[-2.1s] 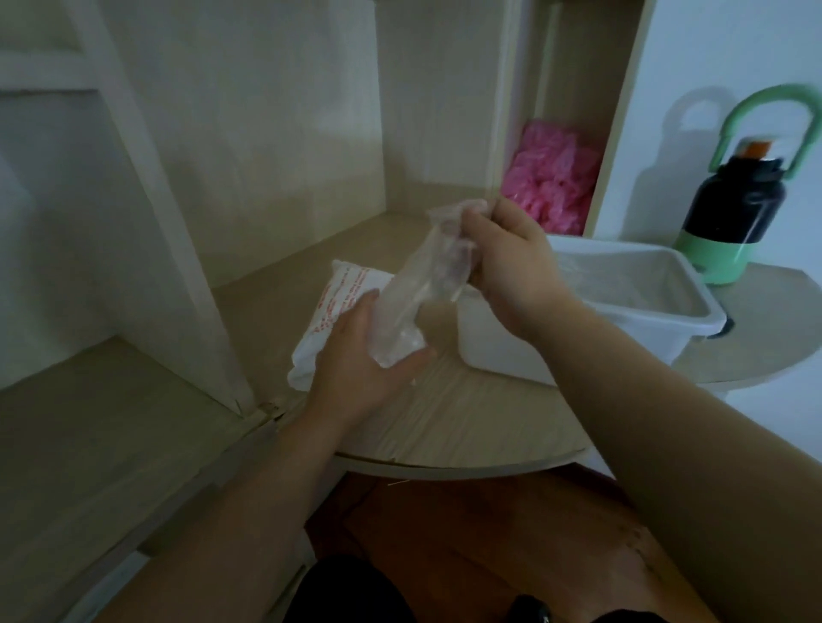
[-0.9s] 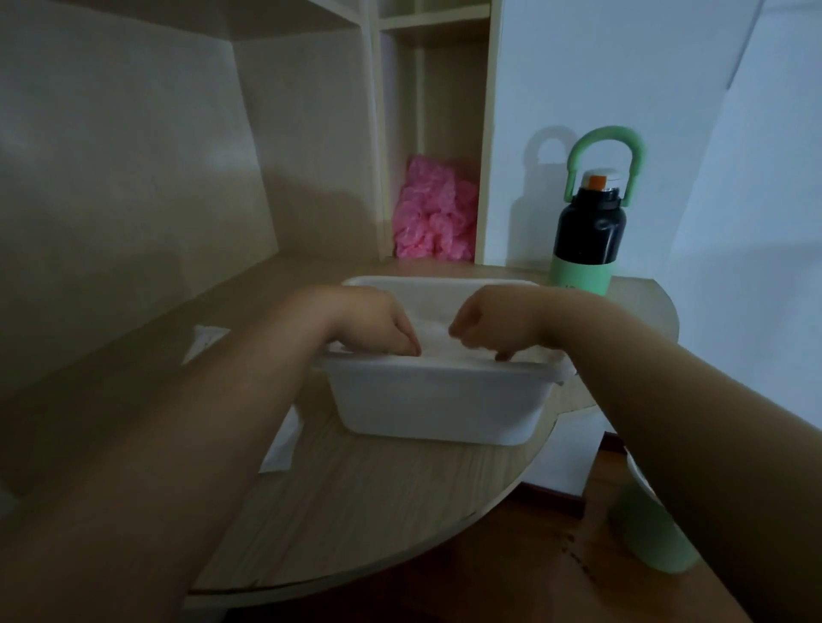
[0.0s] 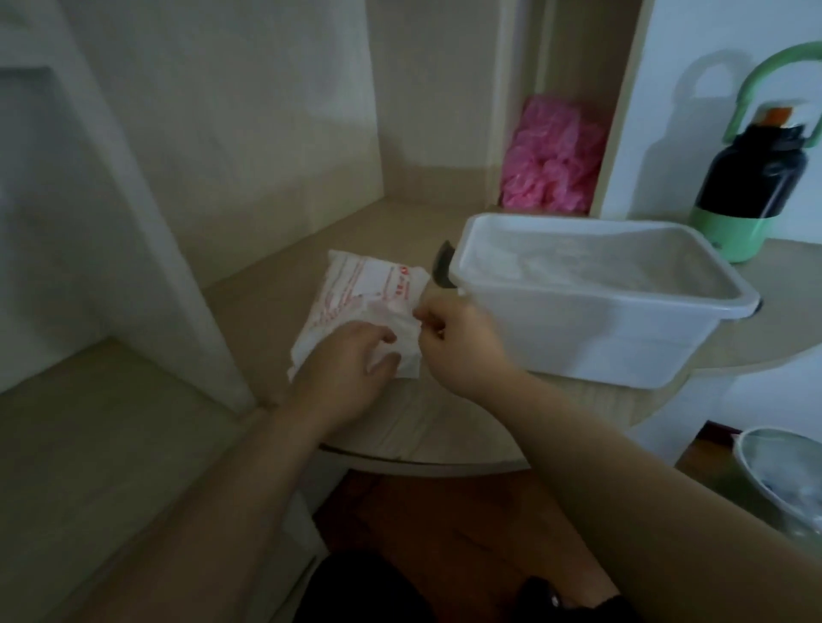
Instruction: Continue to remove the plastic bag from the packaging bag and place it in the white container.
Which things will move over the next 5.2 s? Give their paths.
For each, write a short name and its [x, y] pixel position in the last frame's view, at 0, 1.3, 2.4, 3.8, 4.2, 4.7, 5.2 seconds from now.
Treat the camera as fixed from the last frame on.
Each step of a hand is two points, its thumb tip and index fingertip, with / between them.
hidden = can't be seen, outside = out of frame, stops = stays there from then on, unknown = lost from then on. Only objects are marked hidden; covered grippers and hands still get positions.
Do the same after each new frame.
clear thin plastic bag: hidden [358, 322] [535, 244] [574, 227] [550, 261] [556, 291] [594, 270]
left hand: [394, 345]/[397, 328] [313, 310]/[316, 309] [547, 204]/[523, 194] [563, 221]/[561, 210] [510, 252]/[528, 232] [548, 301]/[560, 295] [525, 206]/[522, 194]
right hand: [421, 321]/[409, 304] [371, 383]/[371, 337] [599, 140]/[619, 133] [645, 140]/[644, 145] [631, 227]/[641, 215] [596, 289]/[595, 269] [569, 218]/[563, 196]

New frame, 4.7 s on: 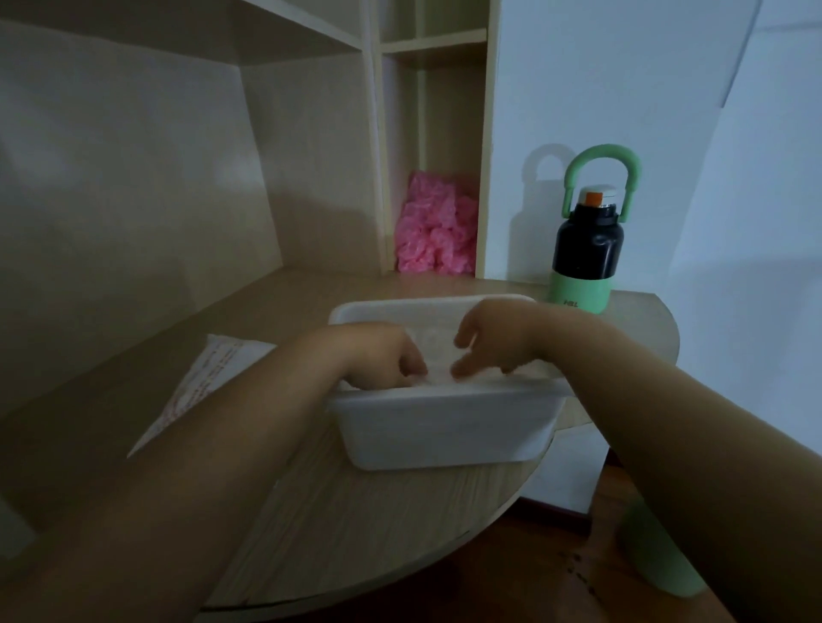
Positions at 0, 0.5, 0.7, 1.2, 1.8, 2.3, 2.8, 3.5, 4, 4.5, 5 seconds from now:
clear thin plastic bag: [439, 360] [472, 336] [472, 336] [472, 336] [472, 336] [472, 336] [472, 336] hidden hidden hidden hidden
clear thin plastic bag: hidden hidden hidden hidden hidden [182, 464] [114, 467] [199, 404] [370, 328] [439, 358] [438, 359]
white packaging bag with red print: [212, 383] [212, 383] [212, 383] [217, 411] [215, 413] [222, 409] [247, 393] [259, 441] stops
left hand: [410, 386]/[427, 375] [363, 303]/[366, 288] [249, 335]/[262, 332] [242, 471]/[249, 473] [247, 471]/[255, 455] [215, 463]/[225, 462] [100, 409]/[100, 416] [229, 303]/[235, 270] [356, 282]/[350, 246] [396, 332]/[403, 308] [419, 386]/[431, 330]
right hand: [450, 372]/[454, 346] [410, 309]/[409, 285] [299, 339]/[292, 325] [269, 470]/[260, 428] [264, 470]/[255, 447] [247, 479]/[258, 453] [220, 522]/[249, 441] [298, 307]/[285, 269] [423, 270]/[435, 249] [510, 345]/[509, 312] [468, 382]/[456, 356]

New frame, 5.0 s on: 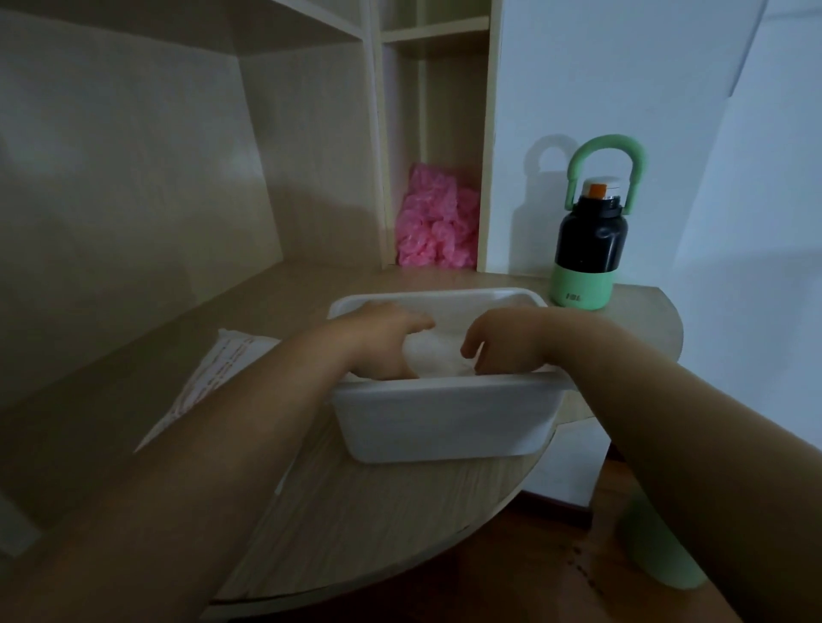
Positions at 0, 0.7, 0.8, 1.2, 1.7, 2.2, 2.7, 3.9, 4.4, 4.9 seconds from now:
clear thin plastic bag: [439, 352] [420, 348] [417, 359] [417, 359] [417, 359] [417, 359] [417, 359] hidden hidden hidden
clear thin plastic bag: hidden hidden hidden hidden hidden [220, 439] [168, 410] [211, 374] [264, 321] [443, 333]
white packaging bag with red print: [221, 379] [221, 379] [221, 379] [221, 379] [226, 403] [235, 388] [244, 389] [247, 449] stops
left hand: [419, 380]/[432, 324] [396, 314]/[399, 305] [382, 307]/[387, 301] [240, 382]/[249, 383] [246, 464]/[254, 464] [191, 440]/[195, 443] [107, 354]/[109, 352] [183, 339]/[191, 337] [243, 286]/[299, 304] [329, 245]/[319, 210]
right hand: [469, 376]/[457, 349] [447, 373]/[451, 322] [437, 353]/[449, 307] [274, 342]/[274, 337] [283, 467]/[275, 413] [237, 490]/[250, 430] [219, 415]/[220, 429] [202, 297]/[211, 324] [296, 262]/[265, 242] [492, 299]/[485, 303]

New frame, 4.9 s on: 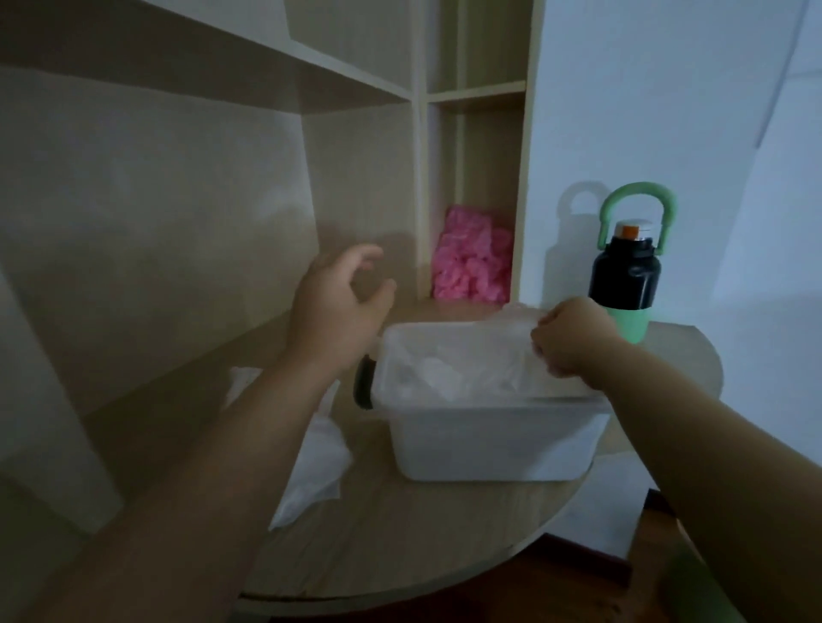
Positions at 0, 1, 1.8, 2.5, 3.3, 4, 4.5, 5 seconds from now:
clear thin plastic bag: [482, 360] [480, 380] [470, 373] stops
clear thin plastic bag: hidden hidden hidden hidden hidden [276, 455] [242, 439] [199, 429]
white packaging bag with red print: [306, 452] [306, 452] [267, 429] [270, 432] [271, 428] [290, 402] [302, 403] [305, 446]
left hand: [387, 277]/[378, 247] [466, 365]/[465, 342] [308, 480]/[313, 471] [312, 472]/[315, 467] [283, 471]/[290, 449] [238, 452]/[248, 446] [206, 403]/[214, 403] [176, 355]/[177, 353]
right hand: [529, 329]/[521, 333] [505, 403]/[502, 373] [318, 481]/[314, 436] [325, 480]/[328, 429] [313, 484]/[313, 465] [276, 507]/[289, 452] [259, 508]/[258, 444] [239, 383]/[229, 414]

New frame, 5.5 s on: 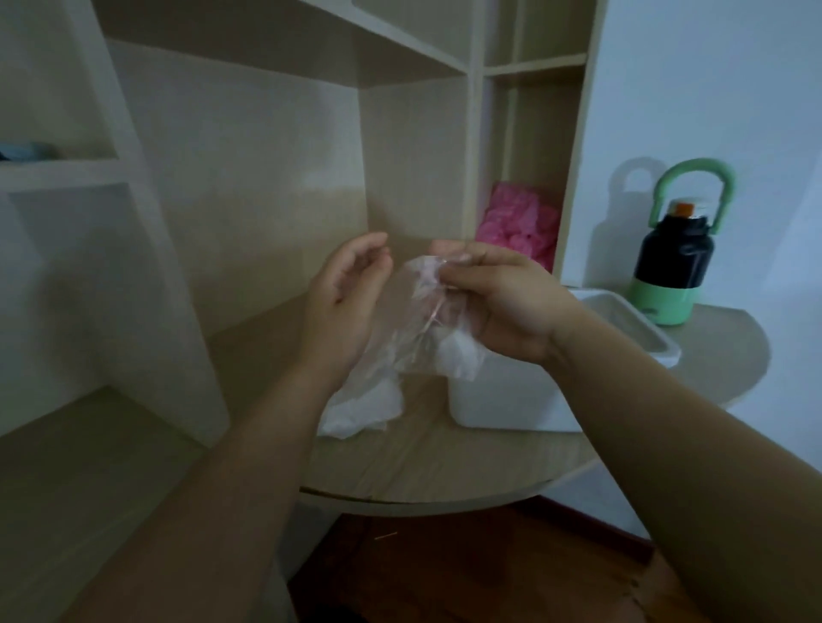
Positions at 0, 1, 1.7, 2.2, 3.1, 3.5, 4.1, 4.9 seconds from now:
clear thin plastic bag: [417, 321] [499, 322] [530, 254] [547, 312] [523, 339] [541, 327] stops
white packaging bag with red print: [362, 401] [362, 401] [362, 401] [362, 401] [362, 401] [362, 401] [343, 369] [344, 352]
left hand: [383, 252]/[389, 233] [439, 226]/[431, 194] [491, 250]/[499, 244] [530, 298]/[513, 326] [522, 325]/[507, 336] [384, 314]/[397, 314] [364, 413]/[367, 415] [320, 379]/[326, 381]
right hand: [428, 273]/[416, 252] [599, 307]/[591, 293] [596, 261]/[593, 246] [618, 305]/[611, 296] [546, 322]/[540, 295] [414, 312]/[404, 302] [387, 422]/[378, 382] [345, 423]/[344, 383]

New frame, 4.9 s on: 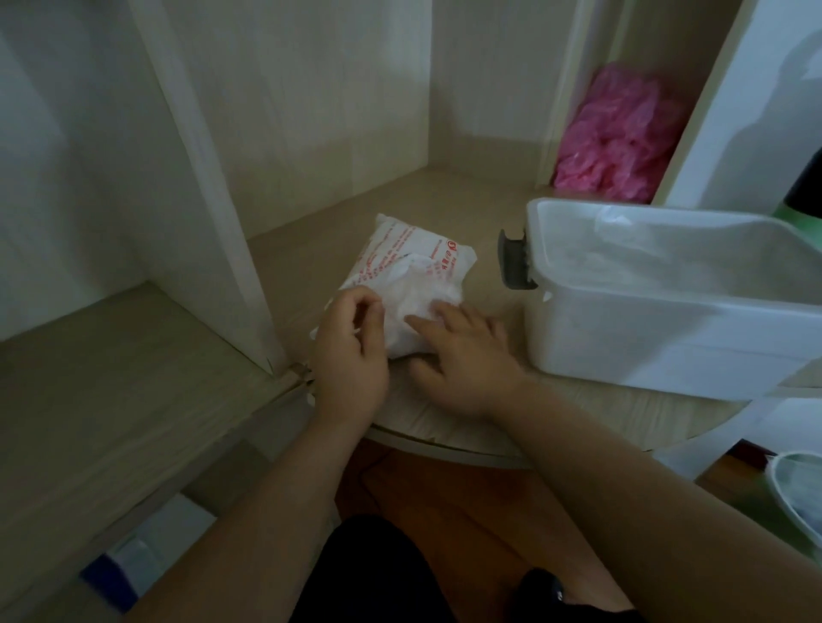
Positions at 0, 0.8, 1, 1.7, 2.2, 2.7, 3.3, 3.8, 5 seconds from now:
clear thin plastic bag: [408, 295] [376, 270] [361, 255] [481, 234] [555, 246] [619, 274] [592, 290] [665, 271] [665, 271]
white packaging bag with red print: [405, 270] [414, 272] [415, 276] [447, 297] [447, 297] [447, 297] [447, 297] [447, 297] [399, 283]
left hand: [380, 299]/[387, 303] [340, 263]/[360, 264] [315, 205]/[342, 218] [564, 200]/[512, 146] [628, 144]/[614, 169] [657, 245]/[656, 229] [610, 309]/[621, 308] [536, 199]/[549, 179] [402, 333]/[403, 329]
right hand: [404, 353]/[404, 306] [398, 366]/[397, 304] [405, 348]/[408, 298] [600, 146]/[604, 150] [713, 136]/[714, 162] [756, 230]/[793, 231] [684, 314]/[674, 291] [589, 191]/[582, 177] [435, 349]/[443, 300]

